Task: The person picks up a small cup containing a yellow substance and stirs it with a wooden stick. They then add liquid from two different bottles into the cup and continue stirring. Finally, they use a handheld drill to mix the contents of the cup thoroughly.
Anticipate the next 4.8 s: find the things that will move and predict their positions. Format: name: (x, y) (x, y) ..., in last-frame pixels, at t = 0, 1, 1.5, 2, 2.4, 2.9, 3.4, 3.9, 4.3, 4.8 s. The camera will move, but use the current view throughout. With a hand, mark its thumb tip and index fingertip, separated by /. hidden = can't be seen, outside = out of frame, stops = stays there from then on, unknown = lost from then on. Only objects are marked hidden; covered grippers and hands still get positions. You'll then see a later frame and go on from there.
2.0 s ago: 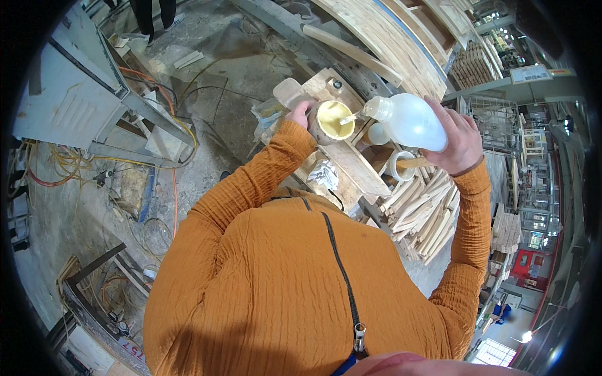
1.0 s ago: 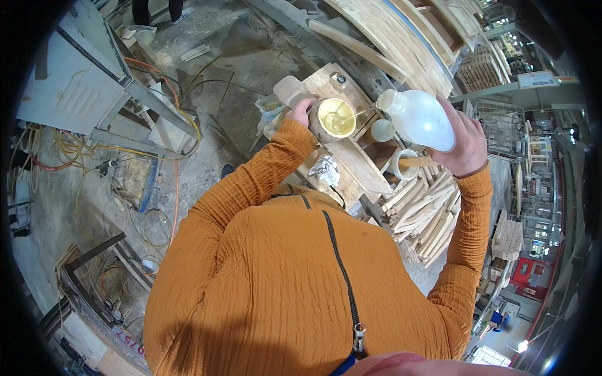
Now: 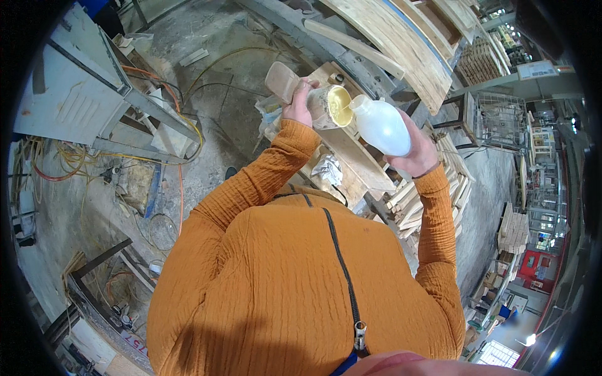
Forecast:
small cup of yellow paste: (332, 107) (337, 103) (285, 115) (263, 140) (257, 157) (262, 158) (298, 148) (307, 163) (305, 162) (285, 159)
flat wooden paddle: (282, 81) (287, 77) (243, 105) (227, 129) (223, 143) (230, 143) (264, 127) (271, 137) (269, 136) (254, 136)
white translucent plastic bottle: (384, 128) (366, 162) (415, 149) (383, 149) (385, 153) stops
crumpled white rag: (327, 170) (327, 170) (327, 170) (327, 170) (327, 169) (348, 163) (391, 142) (395, 144) (402, 148) (354, 178)
left hand: (302, 84)/(308, 80) (308, 80)/(314, 76) (267, 101)/(273, 97) (248, 127)/(254, 123) (242, 143)/(249, 140) (248, 145)/(253, 140) (282, 131)/(290, 125) (289, 142)/(299, 135) (287, 142)/(297, 136) (270, 139)/(283, 135)
right hand: (391, 160)/(398, 111) (379, 190)/(356, 153) (400, 156)/(417, 141) (372, 152)/(390, 152) (319, 167)/(333, 163) (344, 171)/(352, 160) (388, 152)/(397, 145) (394, 141)/(400, 145) (400, 148)/(402, 153) (350, 178)/(353, 178)

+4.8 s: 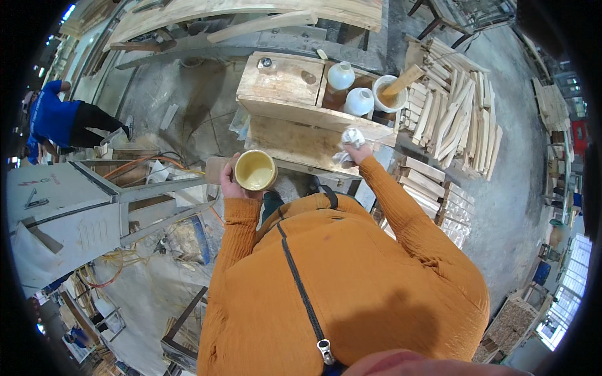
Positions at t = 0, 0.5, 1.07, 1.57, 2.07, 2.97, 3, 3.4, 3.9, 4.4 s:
small cup of yellow paste: (255, 171) (234, 176) (214, 193) (191, 170) (196, 190) (201, 203) (200, 204) (198, 208) (208, 205) (205, 204)
flat wooden paddle: (215, 170) (199, 180) (182, 208) (154, 179) (158, 184) (161, 189) (160, 189) (158, 192) (166, 188) (164, 186)
plastic bottle of amber liquid: (339, 79) (346, 72) (344, 66) (456, 27) (167, 199) (142, 250) (142, 250) (148, 253) (159, 263) (161, 265)
crumpled white rag: (351, 142) (333, 148) stops
left hand: (231, 164)/(240, 152) (211, 175)/(224, 165) (188, 200)/(201, 183) (156, 176)/(171, 158) (169, 184)/(177, 177) (171, 194)/(187, 185) (171, 194)/(186, 185) (172, 196)/(179, 190) (180, 194)/(190, 187) (180, 194)/(187, 186)
right hand: (345, 145)/(352, 141) (330, 80)/(361, 74) (333, 69)/(365, 53) (452, 16)/(482, 5) (229, 176)/(150, 156) (170, 274)/(135, 199) (170, 275)/(135, 199) (178, 284)/(142, 197) (197, 293)/(156, 207) (203, 293)/(156, 209)

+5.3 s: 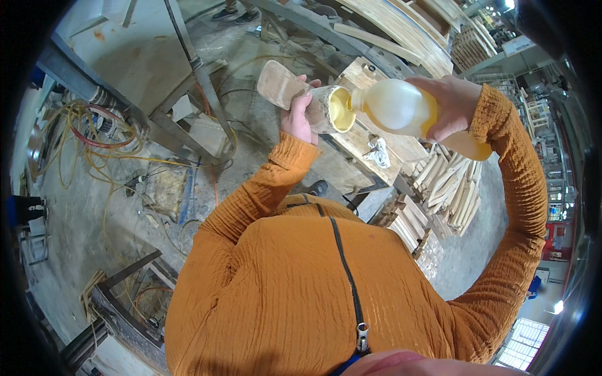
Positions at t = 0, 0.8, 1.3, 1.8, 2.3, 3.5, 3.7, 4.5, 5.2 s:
small cup of yellow paste: (332, 109) (333, 105) (335, 101) (323, 97) (286, 107) (297, 116) (293, 118) (299, 116) (303, 118)
flat wooden paddle: (278, 85) (286, 107) (289, 83) (294, 82) (259, 99) (275, 98) (268, 100) (273, 103) (277, 106)
plastic bottle of amber liquid: (412, 111) (406, 127) (438, 108) (422, 107) (436, 94) (411, 107) stops
crumpled white rag: (377, 152) (377, 152) (377, 152) (377, 152) (377, 152) (374, 150) (368, 154) (412, 102) (411, 109)
left hand: (306, 95)/(306, 78) (314, 101)/(303, 78) (314, 89)/(316, 78) (312, 86)/(314, 79) (275, 100)/(282, 93) (289, 105)/(291, 99) (285, 106)/(285, 101) (287, 108)/(292, 101) (291, 112)/(296, 104)
right hand: (437, 139)/(407, 86) (412, 149)/(398, 109) (435, 129)/(432, 93) (412, 120)/(425, 93) (424, 92)/(444, 95) (371, 158)/(371, 149) (367, 150)/(369, 143) (409, 102)/(415, 99) (414, 108)/(417, 111)

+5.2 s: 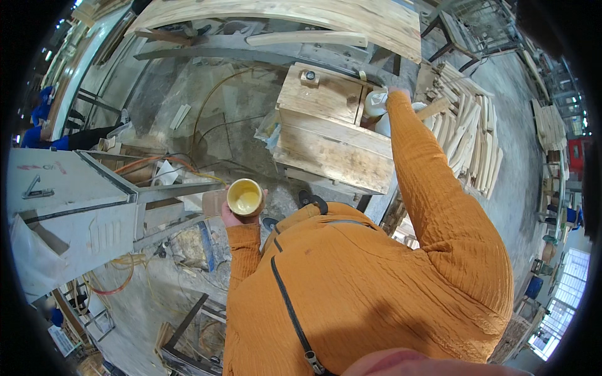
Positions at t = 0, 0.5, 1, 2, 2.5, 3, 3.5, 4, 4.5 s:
small cup of yellow paste: (245, 198) (242, 196) (230, 203) (215, 319) (195, 337) (178, 318) (184, 297) (206, 303) (236, 305)
flat wooden paddle: (214, 203) (211, 199) (197, 211) (213, 335) (193, 347) (190, 333) (195, 314) (210, 317) (239, 317)
crumpled white rag: (379, 97) (405, 76) (345, 161) hidden hidden hidden hidden hidden hidden
left hand: (230, 200)/(231, 186) (226, 195)/(232, 181) (213, 206)/(215, 192) (212, 331)/(208, 323) (192, 344)/(187, 335) (187, 332)/(179, 323) (190, 312)/(186, 305) (208, 312)/(205, 308) (236, 314)/(233, 311)
right hand: (382, 95)/(389, 93) (408, 72)/(406, 75) (350, 164)/(353, 147) (183, 262)/(193, 269) (138, 304)/(148, 318) (164, 303)/(173, 309) (182, 289)/(191, 293) (171, 254)/(165, 248) (166, 250)/(162, 247)

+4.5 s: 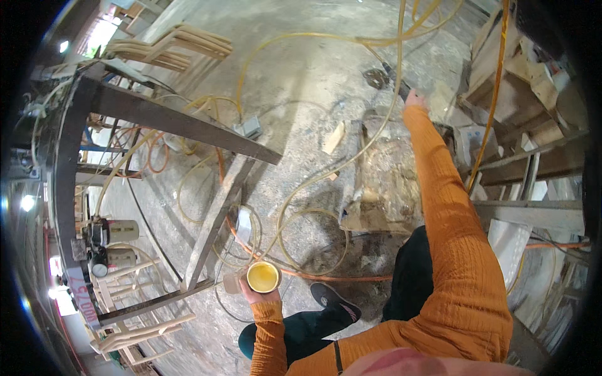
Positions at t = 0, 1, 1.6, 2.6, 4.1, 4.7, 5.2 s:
small cup of yellow paste: (262, 277) (319, 190) (307, 204) (333, 211) (339, 212) (330, 211) (330, 209)
flat wooden paddle: (232, 283) (270, 182) (267, 195) (295, 197) (306, 193) (295, 194) (294, 193)
handheld drill with mixing rod: (403, 88) (406, 90) (409, 149) (389, 162) (398, 146) (392, 150) (389, 152)
left hand: (239, 274)/(248, 264) (284, 178)/(299, 172) (277, 190)/(292, 187) (304, 192)/(323, 196) (309, 192)/(329, 196) (301, 193)/(323, 197) (301, 192)/(320, 195)
right hand: (404, 100)/(412, 91) (400, 95)/(398, 92) (419, 127)/(391, 118) (425, 133)/(379, 131) (438, 124)/(373, 122) (426, 127)/(377, 139) (424, 125)/(379, 135)

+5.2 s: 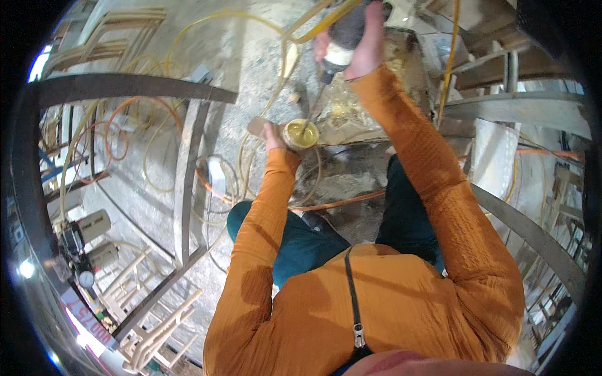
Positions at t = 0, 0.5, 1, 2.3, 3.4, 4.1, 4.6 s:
handheld drill with mixing rod: (345, 34) (348, 32) (344, 33) (356, 26) (355, 33) (355, 37) (354, 39)
left hand: (264, 124)/(285, 123) (269, 122)/(290, 122) (270, 121)/(289, 123) (270, 122)/(291, 121) (268, 122)/(290, 124) (276, 121)/(299, 121) (273, 122)/(294, 122)
right hand: (377, 4)/(329, 22) (372, 11)/(333, 25) (375, 11)/(330, 26) (391, 5)/(335, 18) (380, 13)/(342, 22) (385, 13)/(339, 24) (386, 10)/(340, 23)

